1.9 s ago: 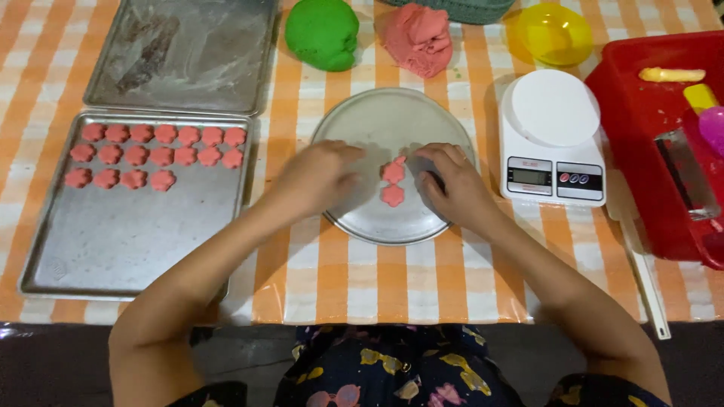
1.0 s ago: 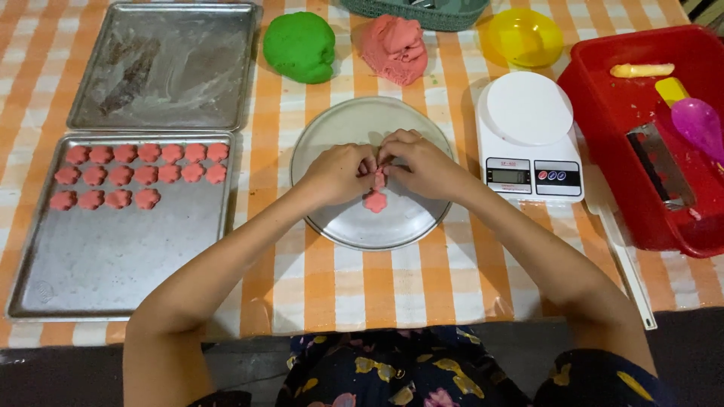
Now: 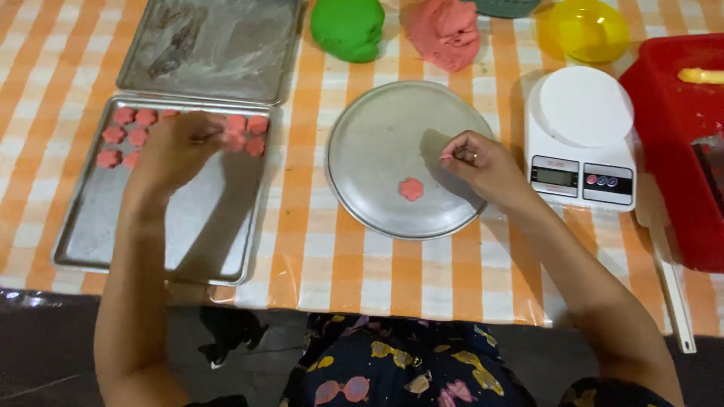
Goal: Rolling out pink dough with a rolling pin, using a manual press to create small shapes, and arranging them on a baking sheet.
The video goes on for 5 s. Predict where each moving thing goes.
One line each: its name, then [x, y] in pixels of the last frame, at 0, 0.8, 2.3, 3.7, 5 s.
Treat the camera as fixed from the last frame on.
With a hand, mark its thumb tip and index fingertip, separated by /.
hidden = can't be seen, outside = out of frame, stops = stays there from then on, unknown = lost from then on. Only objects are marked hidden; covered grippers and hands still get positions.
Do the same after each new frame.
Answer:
pink flower-shaped cookie: [230, 137] [213, 164] stops
pink flower-shaped cookie: [411, 190] [411, 190] [414, 193] [237, 165] [238, 166]
left hand: [230, 142]/[232, 128] [202, 156]/[213, 153] [411, 200]/[423, 183] [234, 160]/[237, 141] [98, 158]/[92, 144]

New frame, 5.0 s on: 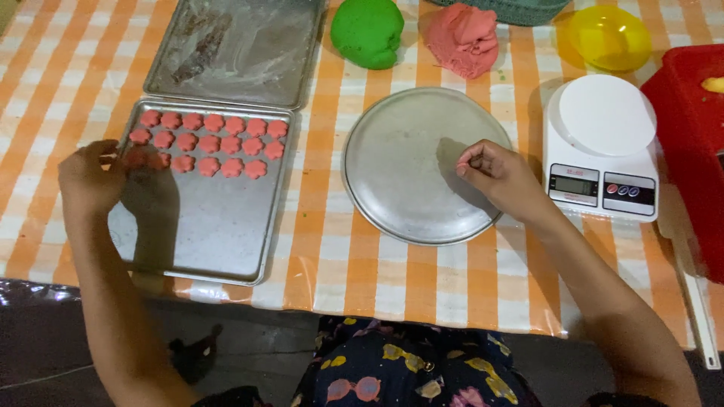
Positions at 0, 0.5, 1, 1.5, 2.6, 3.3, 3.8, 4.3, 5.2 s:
left hand: [124, 159]/[119, 146] [129, 159]/[126, 155] [118, 165]/[128, 158] [113, 159]/[125, 154] [159, 157]/[155, 153] [156, 160]/[147, 157] [150, 159]/[149, 156] [137, 161]/[149, 159] [185, 156]/[175, 163]

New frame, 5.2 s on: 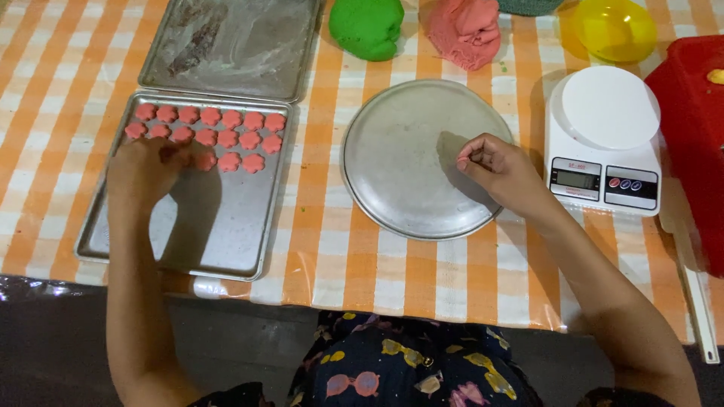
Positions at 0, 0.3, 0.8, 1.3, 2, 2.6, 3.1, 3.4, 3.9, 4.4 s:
left hand: [182, 152]/[173, 159] [181, 156]/[175, 157] [176, 155]/[173, 159] [166, 154]/[170, 151] [204, 159]/[198, 151] [222, 160]/[222, 163] [215, 160]/[217, 153] [210, 159]/[213, 154] [220, 150]/[222, 148] [249, 161]/[246, 157]

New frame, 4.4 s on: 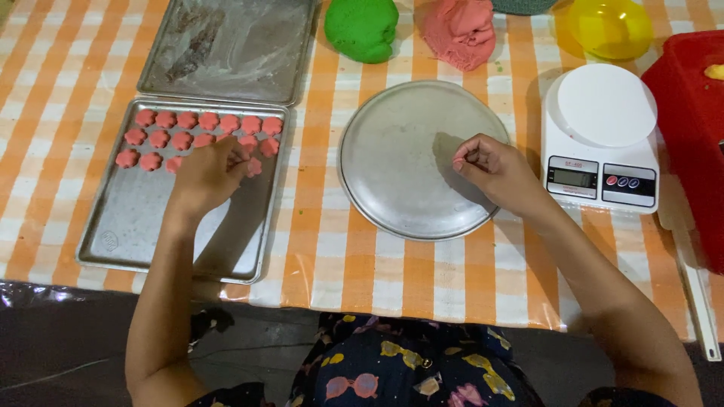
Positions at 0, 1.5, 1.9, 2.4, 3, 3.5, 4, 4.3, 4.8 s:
handful of pink dough: hidden [458, 21] [505, 14] [621, 79] [627, 100] stops
white plastic spatula: [687, 265] [687, 265] [687, 265] [687, 265] [687, 265] [678, 242] [717, 293] [645, 183] [502, 51]
left hand: [246, 164]/[244, 160] [387, 149]/[394, 134] [429, 108]/[417, 114] [434, 111]/[419, 107] [451, 60]/[435, 72] [490, 63]/[454, 11] [457, 43]/[453, 28] [465, 57]/[482, 48] [459, 51]/[465, 43]
right hand: [457, 169]/[456, 160] [446, 29]/[460, 17] [506, 2]/outside [631, 68]/[626, 51] [523, 272]/[453, 255] [679, 267]/[684, 249] [662, 280]/outside [642, 222]/[664, 185] [487, 42]/[499, 52]

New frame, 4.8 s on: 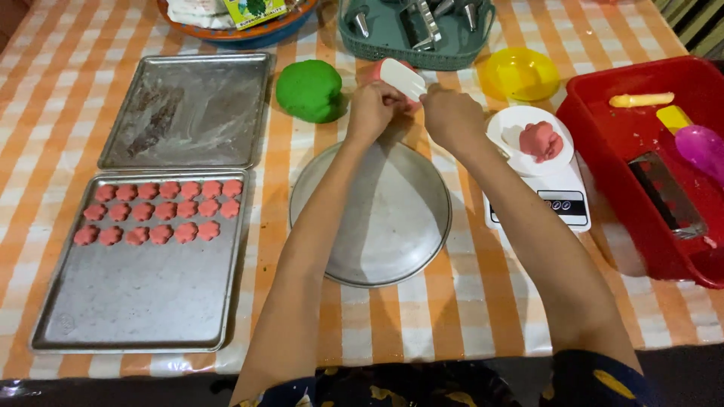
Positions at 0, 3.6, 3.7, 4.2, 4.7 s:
handful of pink dough: [541, 141] [541, 141] [541, 141] [525, 131] [471, 117]
small pink dough piece: hidden [515, 124] [515, 124] [498, 125] [482, 142]
white plastic spatula: [436, 104] hidden [713, 113] [663, 210] [666, 226]
left hand: [402, 105]/[406, 98] [230, 77]/[235, 32] [389, 90]/[402, 59] [553, 155]/[549, 131] [480, 105]/[486, 82]

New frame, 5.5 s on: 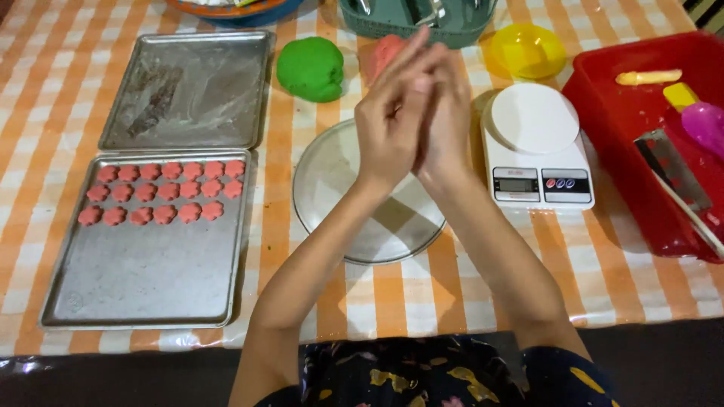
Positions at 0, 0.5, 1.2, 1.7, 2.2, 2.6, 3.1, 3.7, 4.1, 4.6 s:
handful of pink dough: [414, 111] [362, 108] [436, 138] [421, 145] [436, 150] [431, 141] [436, 151] [407, 126] [411, 141] [419, 136]
left hand: [428, 83]/[436, 49] [346, 44]/[368, 58] [442, 104]/[458, 121] [412, 72]/[429, 101] [422, 106]/[440, 34] [404, 82]/[416, 127] [449, 101]/[457, 121] [340, 79]/[387, 132] [357, 53]/[388, 49] [369, 63]/[412, 43]
right hand: [389, 103]/[371, 124] [371, 127]/[369, 124] [528, 44]/[491, 50] [442, 101]/[405, 109] [491, 61]/[455, 127] [490, 60]/[472, 95] [495, 35]/[447, 10] [450, 69]/[418, 99] [439, 55]/[399, 97] [476, 46]/[440, 117]

